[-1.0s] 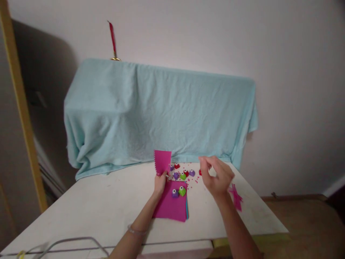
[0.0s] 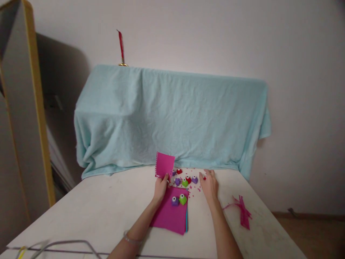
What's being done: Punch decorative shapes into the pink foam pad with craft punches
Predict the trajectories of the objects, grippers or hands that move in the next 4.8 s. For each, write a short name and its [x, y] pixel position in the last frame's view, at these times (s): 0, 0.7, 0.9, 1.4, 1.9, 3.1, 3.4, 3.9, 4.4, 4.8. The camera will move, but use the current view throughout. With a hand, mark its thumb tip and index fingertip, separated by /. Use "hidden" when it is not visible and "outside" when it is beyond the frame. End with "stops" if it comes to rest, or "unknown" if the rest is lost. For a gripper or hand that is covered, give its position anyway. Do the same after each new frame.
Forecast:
small pink sheet with punched border: [165, 165] [166, 166] [169, 166] [171, 167] [169, 167] [171, 167] stops
red craft punch: [189, 180] [189, 180] [189, 180] [189, 180] [189, 180] [188, 172] [183, 175] stops
purple craft punch: [195, 180] [191, 172] [185, 174] [183, 175] [197, 179] hidden hidden hidden [197, 178] [197, 178]
right hand: [202, 174]/[204, 172] [190, 174]/[191, 171] [184, 178]/[186, 172] [183, 179]/[183, 172] [198, 179]/[199, 179] [187, 175]/[189, 172] [182, 178]/[185, 175] stops

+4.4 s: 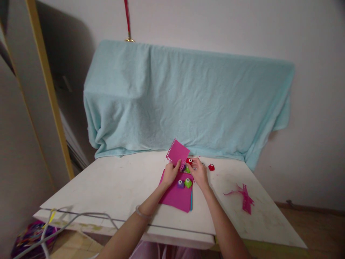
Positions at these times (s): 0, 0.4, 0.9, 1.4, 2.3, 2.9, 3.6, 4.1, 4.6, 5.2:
small pink sheet with punched border: [178, 153] [180, 153] [182, 153] [183, 154] [187, 157] [187, 158] [188, 158] [188, 159] [189, 159] [186, 155]
left hand: [180, 161]/[177, 172] [181, 161]/[178, 172] [181, 161]/[179, 172] [182, 162]/[182, 169] [182, 164]/[181, 171] [182, 164]/[183, 170] [182, 164]/[183, 169] [182, 164]/[184, 169] [183, 165]/[185, 169] [186, 164]/[182, 173]

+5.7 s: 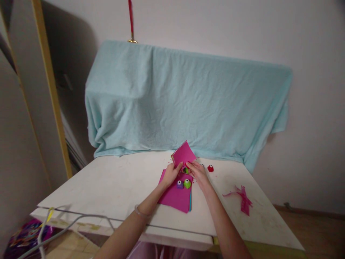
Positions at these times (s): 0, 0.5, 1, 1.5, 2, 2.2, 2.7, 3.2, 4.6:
left hand: [183, 163]/[181, 171] [183, 163]/[180, 171] [183, 163]/[181, 171] [183, 163]/[182, 171] [184, 164]/[182, 172] [183, 163]/[181, 172] [182, 163]/[180, 171] [184, 163]/[183, 164] [181, 161]/[180, 169]

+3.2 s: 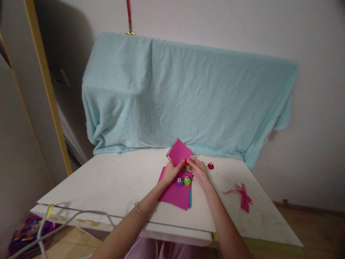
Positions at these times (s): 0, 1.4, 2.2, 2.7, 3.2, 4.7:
small pink sheet with punched border: [179, 153] [182, 152] [186, 155] [186, 154] [186, 155] [187, 159]

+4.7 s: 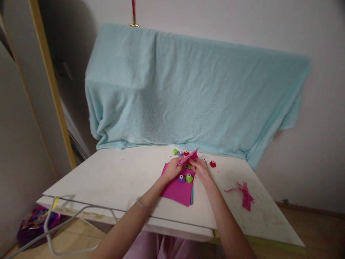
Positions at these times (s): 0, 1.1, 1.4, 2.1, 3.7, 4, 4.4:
small pink sheet with punched border: [189, 157] [183, 150] [183, 150] [181, 147] hidden hidden [175, 146]
red craft punch: [191, 163] [187, 160] [186, 160] [186, 158] [188, 161] [190, 160] [192, 157]
left hand: [184, 162]/[188, 165] [192, 162]/[191, 166] [192, 162]/[191, 165] [183, 154]/[186, 163] unknown

